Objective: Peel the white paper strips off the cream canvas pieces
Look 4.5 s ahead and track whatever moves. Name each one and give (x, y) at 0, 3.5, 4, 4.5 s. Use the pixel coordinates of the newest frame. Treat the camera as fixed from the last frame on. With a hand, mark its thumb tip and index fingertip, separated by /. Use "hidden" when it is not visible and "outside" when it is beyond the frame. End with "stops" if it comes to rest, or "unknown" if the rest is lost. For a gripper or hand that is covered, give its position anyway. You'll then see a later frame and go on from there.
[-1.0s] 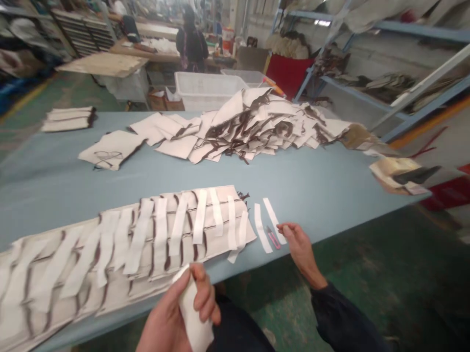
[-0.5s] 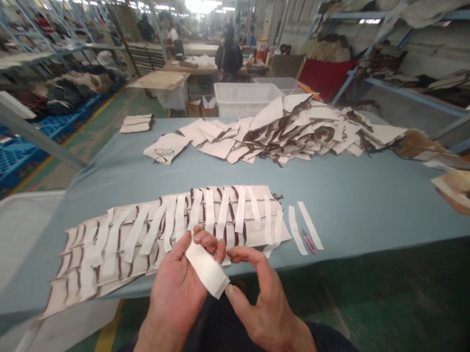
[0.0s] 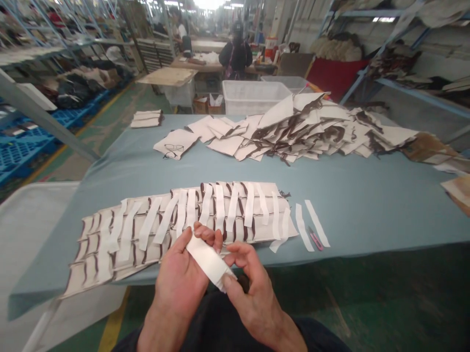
bunch of white paper strips: (210, 263) hidden hidden (276, 274)
white paper strip: hidden (336, 197) (328, 221) (333, 222)
right hand: (226, 276)/(227, 252) (355, 191)/(353, 191) (349, 227)/(349, 227) (322, 235)/(321, 232)

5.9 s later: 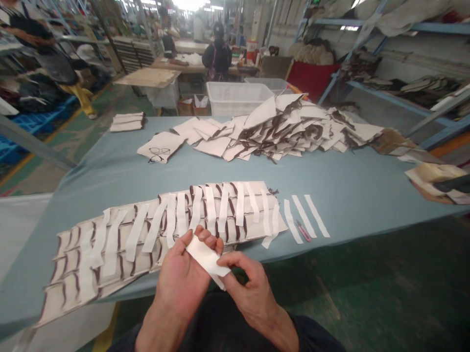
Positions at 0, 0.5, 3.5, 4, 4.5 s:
bunch of white paper strips: (207, 260) (219, 262) hidden hidden (266, 239)
white paper strip: hidden hidden (330, 184) (333, 206) (334, 215)
left hand: (197, 234)/(197, 233) (216, 235)/(221, 232) unknown
right hand: (222, 271)/(217, 270) (235, 255)/(234, 261) (349, 172)/(348, 173) (348, 206)/(346, 205) (322, 212)/(319, 214)

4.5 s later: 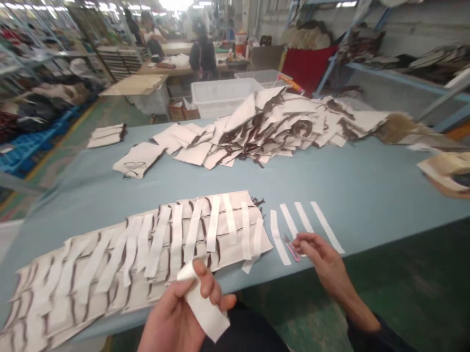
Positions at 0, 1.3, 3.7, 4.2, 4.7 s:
bunch of white paper strips: (203, 304) (111, 347) hidden hidden outside
white paper strip: hidden hidden (31, 195) (70, 219) (68, 226)
left hand: (186, 274)/(190, 271) (115, 307)/(115, 298) unknown
right hand: (300, 240)/(299, 238) outside (20, 178)/(31, 173) (70, 235)/(74, 229) outside

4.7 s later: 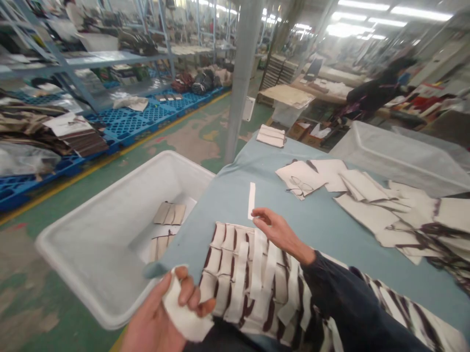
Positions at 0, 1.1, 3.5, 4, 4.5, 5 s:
bunch of white paper strips: (184, 312) (199, 342) hidden hidden (211, 324) (196, 328)
white paper strip: hidden hidden (284, 170) (270, 205) (270, 210) (270, 210)
left hand: (177, 274)/(181, 282) (187, 287)/(193, 294) unknown
right hand: (252, 220)/(250, 215) outside (292, 165)/(295, 162) (269, 219)/(269, 215) (272, 222)/(268, 217) (219, 350)/(224, 349)

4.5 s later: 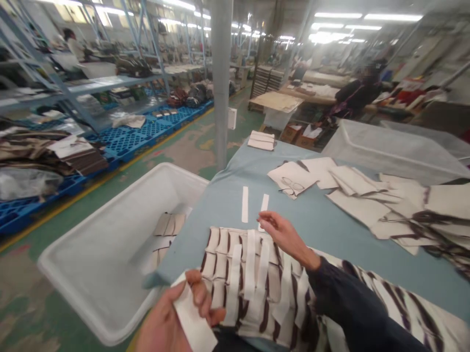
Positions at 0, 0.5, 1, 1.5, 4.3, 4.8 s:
bunch of white paper strips: (192, 318) (178, 321) (179, 329) (190, 348) hidden hidden
white paper strip: hidden hidden hidden hidden (297, 188) (288, 204)
left hand: (189, 283)/(192, 287) (169, 281)/(170, 276) (171, 284)/(173, 281) (196, 321)/(204, 299) unknown
right hand: (258, 222)/(255, 218) (199, 341)/(203, 339) (206, 339)/(191, 341) (214, 331)/(209, 346) (306, 178)/(307, 176) unknown

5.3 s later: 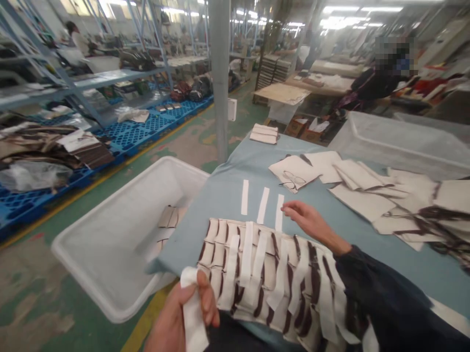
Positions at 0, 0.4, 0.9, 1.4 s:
bunch of white paper strips: (192, 313) (176, 303) (164, 307) (165, 321)
left hand: (195, 277)/(199, 286) (175, 268)/(182, 257) (170, 276)/(180, 262) (171, 293)/(192, 276)
right hand: (279, 208)/(279, 210) (201, 332)/(197, 336) (182, 332)/(165, 338) (184, 322)/(177, 345)

